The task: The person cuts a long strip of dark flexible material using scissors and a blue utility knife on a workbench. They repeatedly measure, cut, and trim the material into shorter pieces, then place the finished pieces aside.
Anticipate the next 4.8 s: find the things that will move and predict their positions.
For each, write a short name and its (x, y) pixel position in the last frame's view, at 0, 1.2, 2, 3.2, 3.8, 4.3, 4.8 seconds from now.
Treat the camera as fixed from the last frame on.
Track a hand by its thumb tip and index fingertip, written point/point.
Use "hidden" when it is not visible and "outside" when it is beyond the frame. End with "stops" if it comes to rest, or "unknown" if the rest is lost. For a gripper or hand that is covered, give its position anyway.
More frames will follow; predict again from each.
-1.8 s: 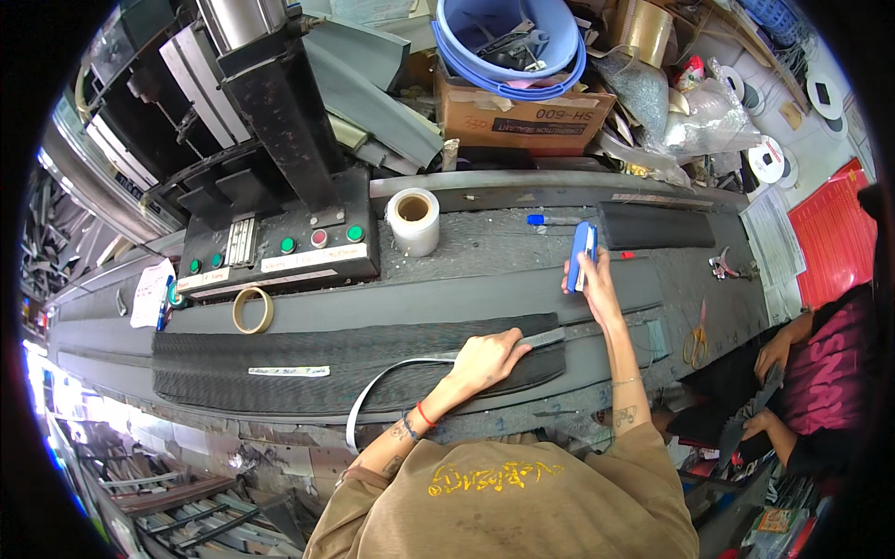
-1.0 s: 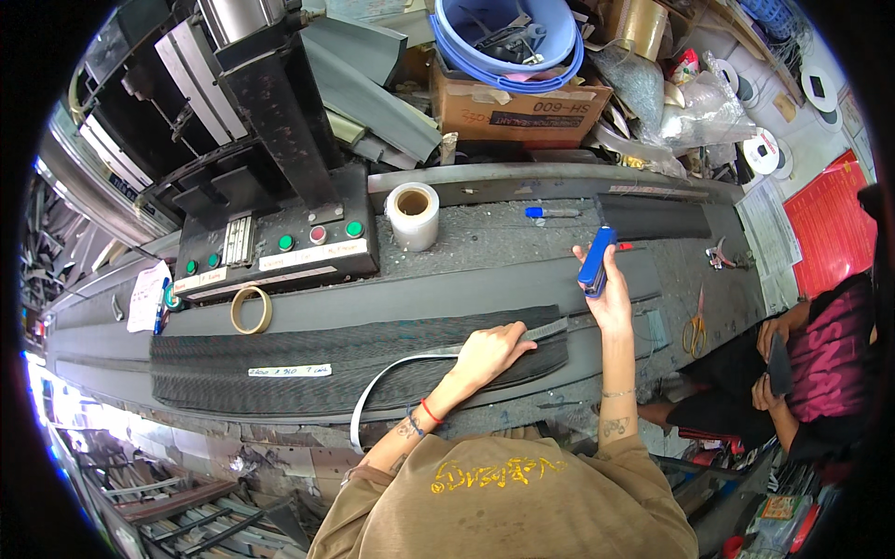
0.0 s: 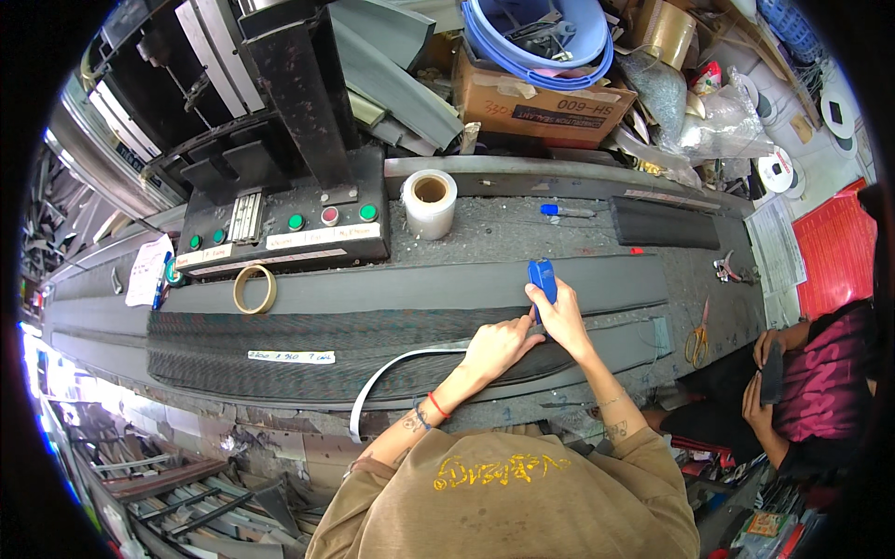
blue stapler: (543, 284) (539, 283) (549, 286) (638, 294) (587, 276) (573, 272) (568, 275)
long gray flexible strip: (461, 347) (463, 346) (463, 344) (503, 346) (491, 344) stops
black pleated mesh with white label: (344, 365) (344, 365) (344, 365) (406, 370) stops
left hand: (542, 339)/(525, 327) (540, 342)/(526, 326) (540, 340)/(522, 330) (576, 347)/(547, 332) (564, 327)/(548, 323) (567, 328)/(550, 325) unknown
right hand: (528, 284)/(534, 294) (525, 281)/(535, 298) (544, 278)/(540, 289) (625, 293)/(632, 295) (576, 263)/(574, 275) (560, 265)/(566, 283) (555, 270)/(560, 287)

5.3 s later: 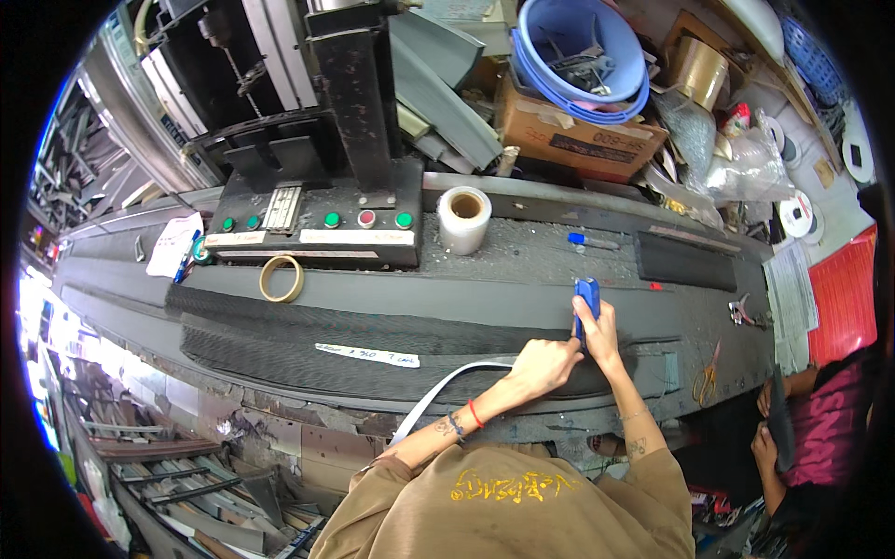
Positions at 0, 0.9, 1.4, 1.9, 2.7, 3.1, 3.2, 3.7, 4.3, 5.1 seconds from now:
blue stapler: (586, 303) hidden hidden hidden (694, 296) (701, 309) (691, 317) (639, 338) (619, 295) (565, 288)
long gray flexible strip: (509, 362) (516, 333) (472, 316) (427, 329) (500, 325) (506, 342) (505, 345) (528, 347) (516, 337) (486, 348)
black pleated mesh with white label: (425, 376) (436, 354) (426, 321) (439, 351) (464, 358) (459, 365) (456, 367) (477, 377) (471, 364) (463, 373)
left hand: (579, 358)/(565, 355) (588, 335)/(571, 313) (531, 322)/(501, 298) (458, 333)/(434, 319) (517, 339)/(482, 324) (522, 346)/(506, 340) (522, 352)/(504, 343) (551, 357)/(536, 344) (540, 347)/(523, 338) (544, 345)/(532, 336)
right hand: (575, 298)/(575, 315) (649, 265)/(629, 260) (623, 312)/(627, 286) (697, 273)/(708, 256) (679, 292)/(684, 293) (712, 286)/(695, 288) (696, 295)/(683, 294) (626, 343)/(644, 320) (620, 279)/(613, 281) (551, 279)/(554, 285)

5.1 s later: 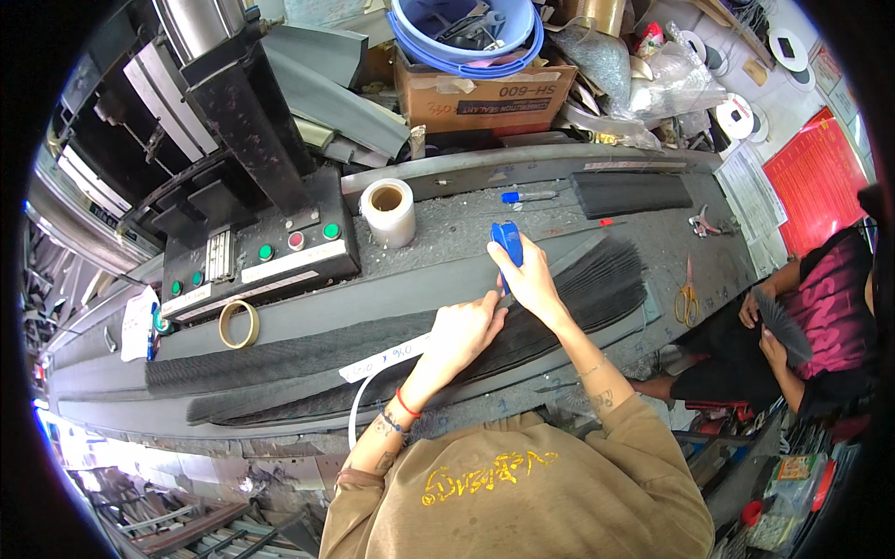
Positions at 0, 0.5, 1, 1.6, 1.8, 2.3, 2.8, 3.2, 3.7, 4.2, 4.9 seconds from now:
blue stapler: (508, 250) (501, 249) (498, 250) (500, 250) (565, 226) (537, 345) (607, 306) (660, 272) (561, 273) (542, 285) (594, 245)
long gray flexible strip: (447, 333) (447, 332) (444, 330) (444, 331) (445, 324) (441, 361) (465, 330) (472, 307) (479, 317) (473, 321) (514, 304)
black pleated mesh with white label: (436, 362) (436, 360) (433, 359) (437, 357) (445, 355) (457, 377) (487, 356) (498, 333) (516, 323) (516, 329) (549, 315)
left hand: (504, 313)/(490, 308) (500, 311)/(490, 305) (500, 311)/(491, 305) (493, 307)/(486, 301) (494, 320)/(470, 308) (454, 397)/(433, 361) (442, 347)/(429, 338) (386, 341)/(370, 338) (378, 362)/(369, 349) (318, 374)/(303, 371) (521, 312)/(505, 305)
right hand: (490, 245)/(497, 250) (484, 243)/(491, 255) (481, 247)/(485, 254) (487, 246)/(488, 253) (542, 226)/(539, 231) (547, 375)/(543, 327) (621, 313)/(611, 288) (660, 284)/(657, 256) (556, 288)/(561, 262) (552, 297)/(544, 270) (591, 222)/(575, 234)

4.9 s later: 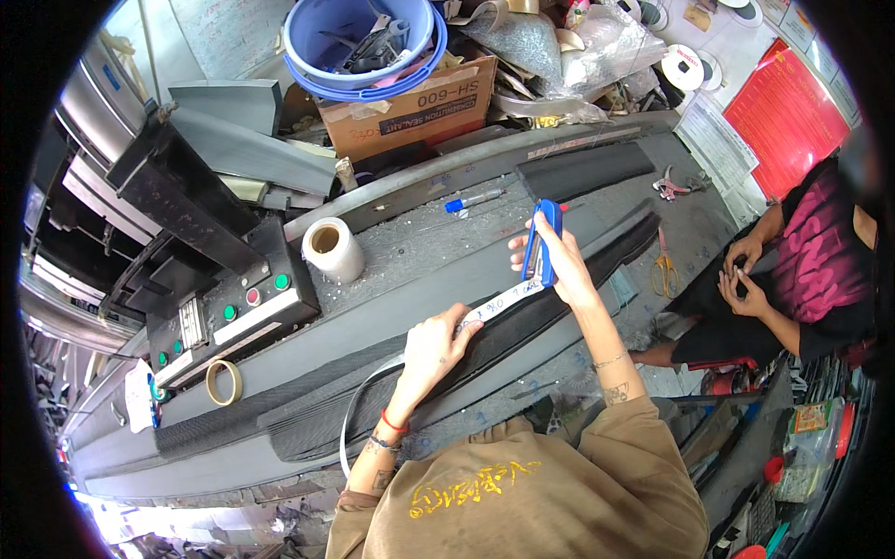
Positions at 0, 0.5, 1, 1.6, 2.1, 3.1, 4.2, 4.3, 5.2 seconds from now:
blue stapler: (543, 240) (487, 262) (477, 260) (505, 250) (537, 266) (589, 208) hidden hidden (576, 265)
long gray flexible strip: (473, 317) (470, 313) (470, 313) (464, 315) (454, 339) (472, 301) (331, 371) (347, 364) (460, 322)
black pleated mesh with white label: (510, 321) (508, 317) (507, 321) (502, 323) (506, 326) (531, 290) (361, 387) (372, 384) (506, 331)
left hand: (480, 324)/(464, 320) (483, 317)/(470, 312) (483, 321)/(471, 315) (476, 318)/(463, 315) (462, 351)/(447, 338) (349, 402)/(334, 401) (349, 374)/(304, 354) (362, 363)/(322, 344) (438, 348)/(419, 346)
right hand: (534, 219)/(521, 232) (468, 258)/(476, 260) (459, 258)/(468, 266) (505, 233)/(490, 238) (529, 279)/(541, 258) (577, 222)/(585, 197) (438, 324)/(428, 294) (437, 324)/(429, 294) (579, 239)/(563, 232)

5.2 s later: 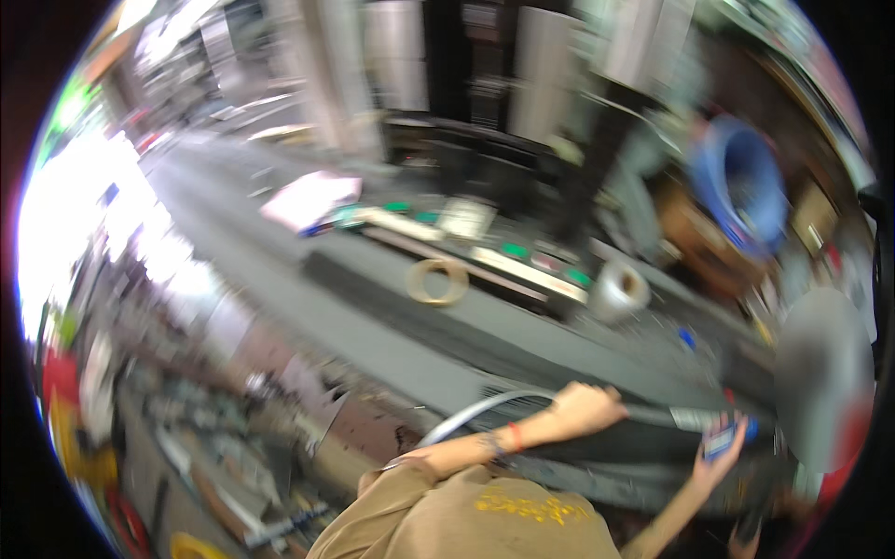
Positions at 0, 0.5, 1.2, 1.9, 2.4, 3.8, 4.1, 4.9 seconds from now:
blue stapler: (727, 437) (701, 480) (657, 426) (735, 420) (689, 405) (672, 397) (667, 398) (654, 398)
long gray flexible strip: (647, 415) (652, 428) (643, 428) (650, 427) (648, 428) (648, 428) (646, 431) (631, 435)
black pleated mesh with white label: (667, 444) (682, 451) (686, 448) (680, 448) (689, 442) (694, 443) (693, 446) (681, 456)
left hand: (618, 419)/(603, 406) (609, 431)/(607, 413) (609, 428)/(601, 418) (611, 427)/(605, 421) (611, 428)/(605, 423) (613, 429)/(606, 425) (610, 433)/(604, 430) (598, 440)/(593, 436)
right hand: (744, 423)/(736, 412) (715, 474)/(712, 466) (649, 424)/(666, 416) (755, 408)/(742, 407) (691, 390)/(685, 396) (666, 385)/(663, 395) (660, 389)/(659, 397) (646, 392)/(650, 401)

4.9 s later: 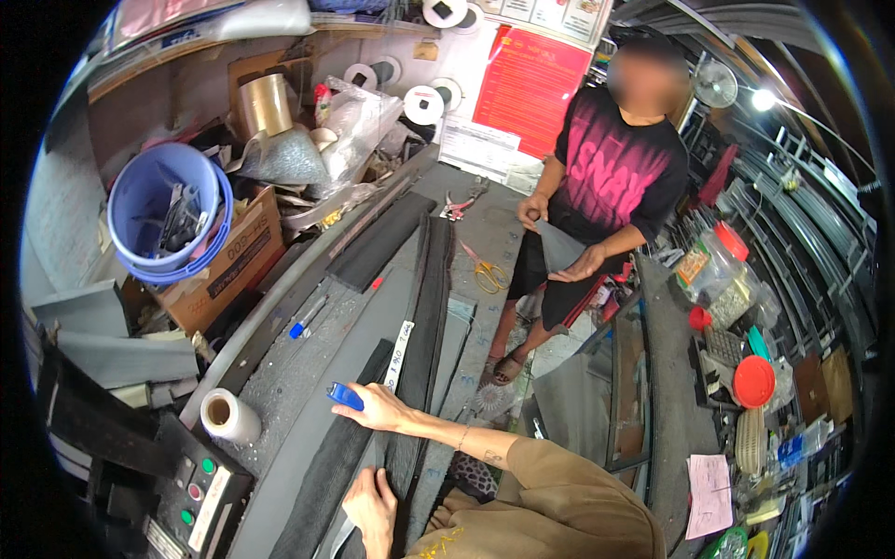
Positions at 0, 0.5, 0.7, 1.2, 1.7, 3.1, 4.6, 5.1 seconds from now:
blue stapler: (345, 397) (358, 442) (366, 437) (372, 396) (372, 400) (312, 464) (313, 434) (294, 501)
long gray flexible strip: (380, 430) (374, 430) (369, 452) (366, 423) (371, 433) (359, 438) (351, 433) (347, 447)
black pleated mesh with white label: (418, 370) (408, 380) (403, 385) (398, 360) (401, 363) (389, 381) (386, 389) (382, 401)
left hand: (380, 471)/(375, 474) (385, 483)/(357, 481) (365, 536)/(341, 542) (357, 535)/(341, 529) (368, 517)/(363, 526) (360, 505)/(350, 498) (348, 545)/(345, 547) (345, 545)/(335, 537)
right hand: (334, 410)/(348, 397) (352, 458)/(360, 433) (359, 457)/(364, 432) (364, 413)/(365, 391) (362, 411)/(368, 394) (293, 468)/(311, 470) (302, 408)/(293, 424) (278, 510)/(288, 505)

